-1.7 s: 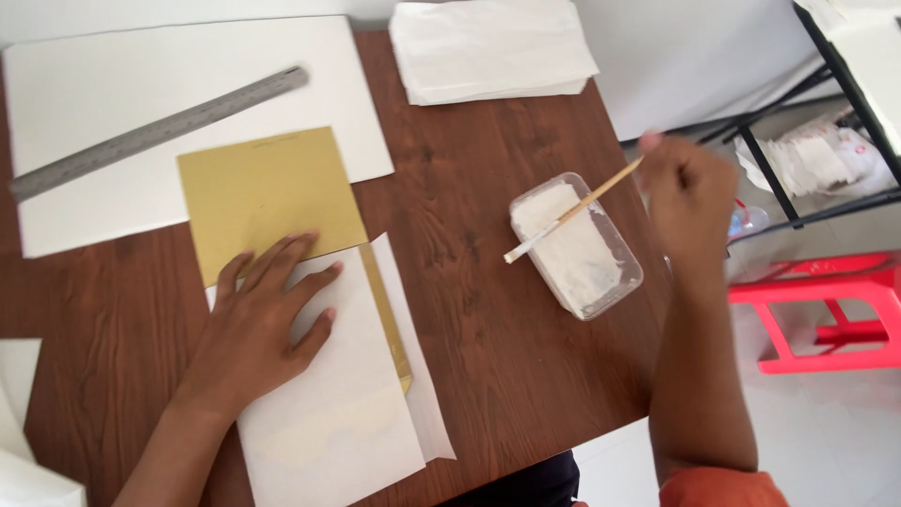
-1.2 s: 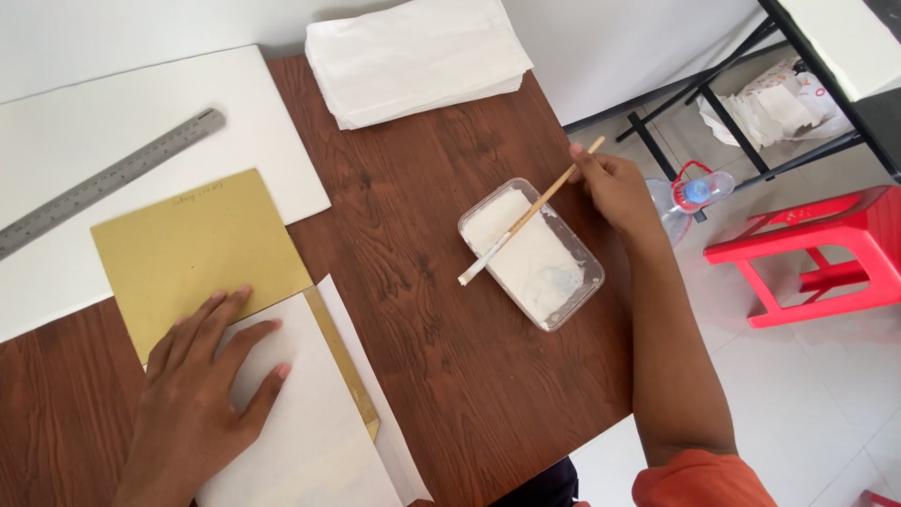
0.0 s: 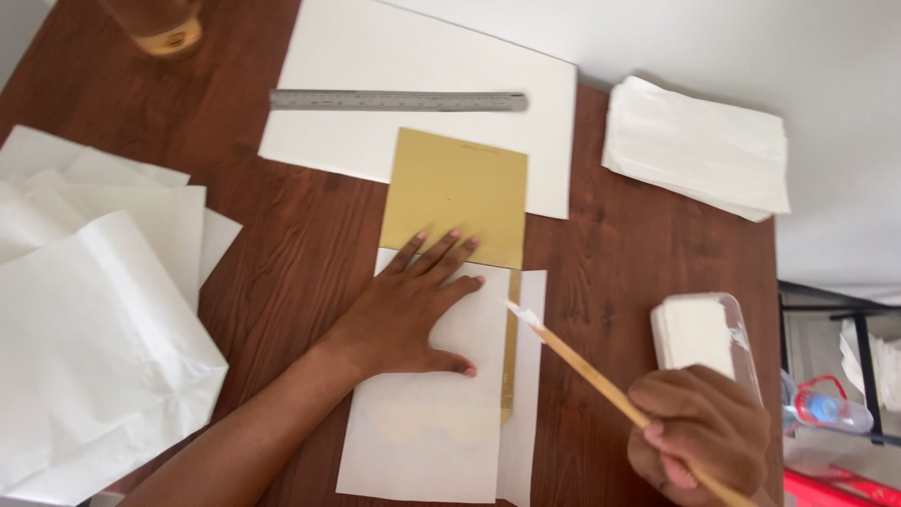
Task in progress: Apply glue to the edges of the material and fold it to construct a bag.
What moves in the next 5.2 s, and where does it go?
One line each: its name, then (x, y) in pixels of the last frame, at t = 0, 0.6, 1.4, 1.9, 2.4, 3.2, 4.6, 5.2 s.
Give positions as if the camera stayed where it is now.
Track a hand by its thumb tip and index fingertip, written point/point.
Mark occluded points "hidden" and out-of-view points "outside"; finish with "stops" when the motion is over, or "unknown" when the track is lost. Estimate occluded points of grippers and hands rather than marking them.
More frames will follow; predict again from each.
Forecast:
wooden glue brush: (626, 406) (554, 412) (666, 330) (612, 406) (642, 417) (688, 378) (667, 393) (657, 416)
left hand: (474, 377)/(480, 283) (471, 382)/(475, 288) (472, 393)/(482, 280) (472, 392)/(484, 280) (473, 392)/(484, 279) (477, 390)/(493, 271) stops
right hand: (667, 419)/(676, 443) (590, 430)/(602, 466) (676, 322)/(653, 326) (636, 426)/(627, 416) (691, 429)/(677, 423) (711, 384)/(691, 366) (669, 383)/(658, 367) (667, 414)/(634, 409)

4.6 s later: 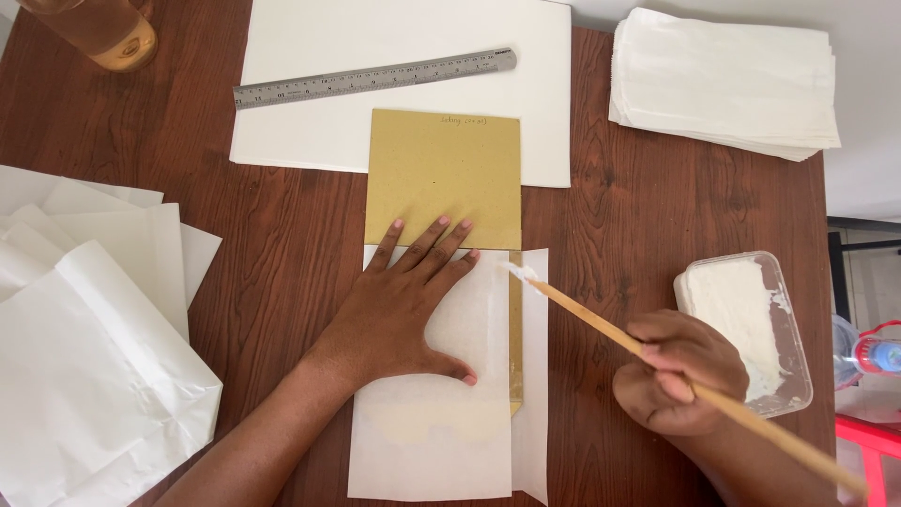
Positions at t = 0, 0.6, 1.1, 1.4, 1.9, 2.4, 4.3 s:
wooden glue brush: (679, 373) (667, 402) (670, 300) (667, 367) (670, 423) (840, 289) (877, 256)
folded white paper sheet: (448, 373) (447, 373) (448, 372) (450, 373) (449, 370) (445, 364) (439, 348)
left hand: (478, 387)/(476, 254) (477, 388)/(474, 254) (474, 400)/(474, 251) (473, 399)/(476, 251) (473, 396)/(476, 251) (466, 385)/(467, 260) (448, 399)/(461, 259)
right hand: (673, 370)/(662, 350) (666, 411)/(636, 399) (684, 296)/(647, 298) (668, 363)/(646, 351) (659, 425)/(634, 416) outside outside

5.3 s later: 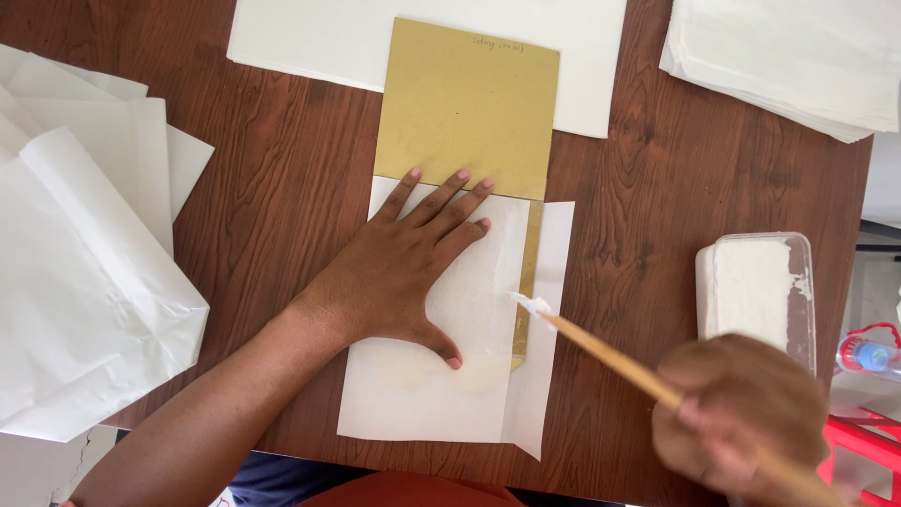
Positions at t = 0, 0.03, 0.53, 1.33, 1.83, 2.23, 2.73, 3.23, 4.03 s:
wooden glue brush: (669, 399) (659, 417) (607, 466) outside outside outside (686, 255) (596, 438) (555, 456)
left hand: (462, 376)/(484, 222) (462, 376)/(485, 221) (459, 371)/(482, 221) (462, 362)/(502, 214) (462, 362)/(499, 213) (459, 362)/(486, 218) (461, 358)/(488, 210) (456, 360)/(482, 211) (454, 360)/(477, 212)
right hand: (680, 397)/(690, 404) (665, 416)/(684, 435) (634, 470)/(676, 492) outside outside outside (719, 236)/(668, 254) (615, 468)/(652, 482) (587, 445)/(597, 476)

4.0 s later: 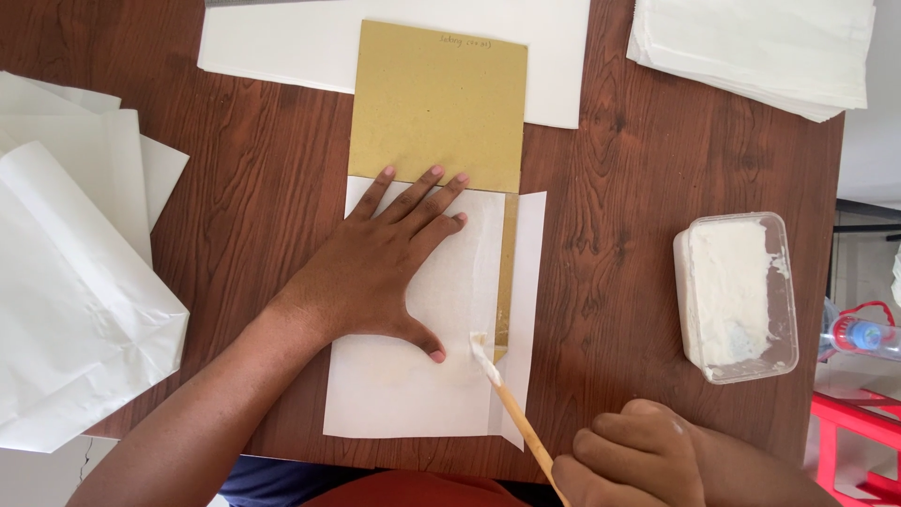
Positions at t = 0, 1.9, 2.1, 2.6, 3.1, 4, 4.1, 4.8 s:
wooden glue brush: (542, 458) (589, 446) (540, 466) (595, 435) (618, 473) (650, 463) (646, 450) (634, 424)
folded white paper sheet: (435, 313) (441, 305) (442, 305) (442, 306) (445, 303) stops
left hand: (445, 366)/(459, 218) (447, 368)/(462, 202) (446, 368)/(464, 202) (445, 369)/(463, 202) (447, 367)/(466, 200) stops
right hand: (571, 446)/(585, 476) (620, 452)/(636, 467) (577, 482)/(591, 489) (615, 446)/(649, 474) (642, 471)/(654, 481) (633, 472)/(624, 470) (638, 462)/(621, 461) (672, 436)/(676, 448)

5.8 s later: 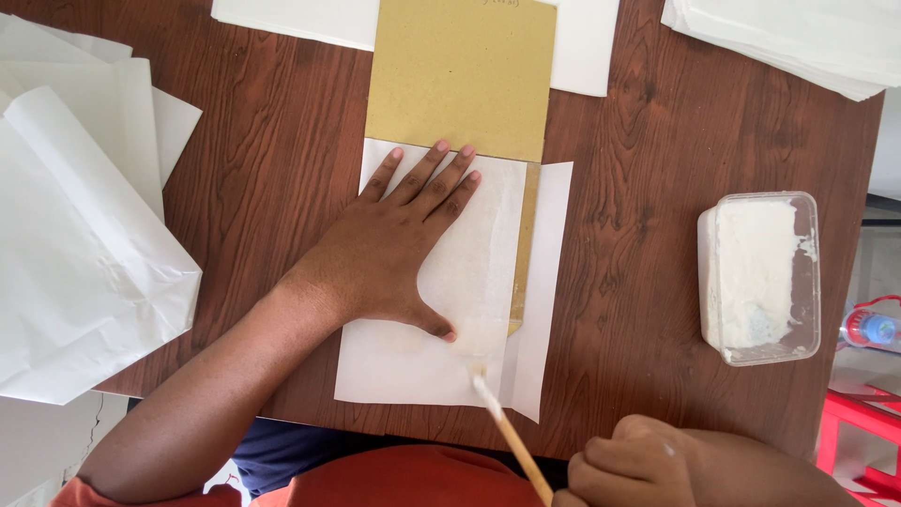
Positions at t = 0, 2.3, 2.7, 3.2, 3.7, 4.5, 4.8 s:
wooden glue brush: (524, 458) outside (897, 206) (814, 209) (805, 215) stops
folded white paper sheet: (452, 280) (442, 269) (461, 244) (477, 256) (460, 269) (438, 274) (433, 279)
left hand: (452, 340)/(478, 175) (451, 327)/(478, 174) (465, 301)/(503, 171) (475, 305)/(522, 170) (464, 318)/(504, 171) (474, 261)/(483, 183) (470, 258)/(481, 178)
right hand: (565, 466)/(607, 493) outside outside (877, 147)/(817, 189) (625, 271)/(614, 237) (534, 266)/(523, 200) (534, 267)/(514, 205)

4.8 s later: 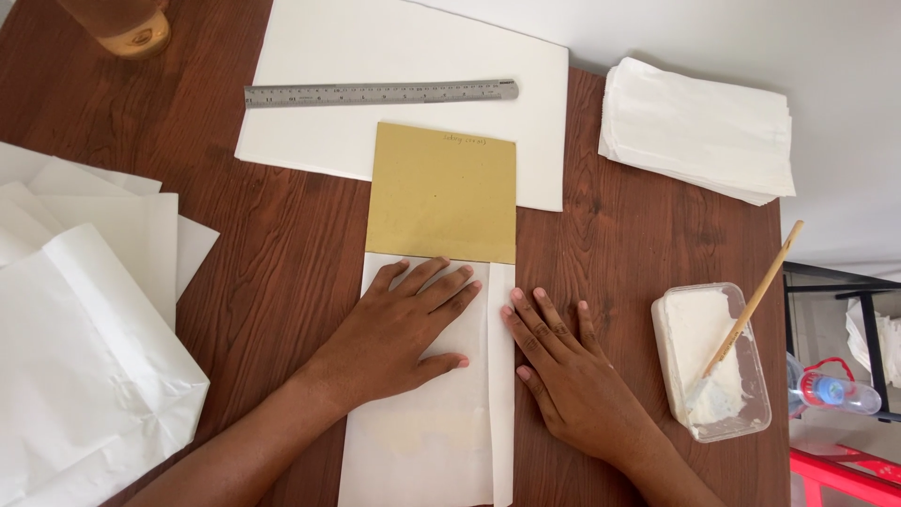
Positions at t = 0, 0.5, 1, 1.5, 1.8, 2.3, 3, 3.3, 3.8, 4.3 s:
folded white paper sheet: (432, 383) (419, 380) (420, 369) (422, 365) (423, 360) (426, 356) (423, 355) (427, 351) (463, 360) (437, 361)
tan cardboard template: (443, 196) (456, 194) (457, 193) (458, 188) (458, 188) (461, 187) (462, 185) (466, 185) (493, 195) (493, 195)
left hand: (466, 360)/(473, 287) (477, 312)/(497, 277) (473, 306)/(493, 271) (471, 307)/(494, 269) (470, 303)/(493, 267) (469, 301)/(494, 265) (467, 298)/(494, 262) (468, 297)/(497, 262) (449, 326)/(486, 306) (396, 475)/(429, 450)
right hand: (524, 367)/(503, 311) (526, 368)/(499, 318) (510, 384)/(493, 331) (483, 439)/(485, 336) (477, 473)/(479, 343) outside/(490, 362) outside/(439, 448) outside/(427, 494) (562, 401)/(546, 387) (567, 391)/(561, 385)

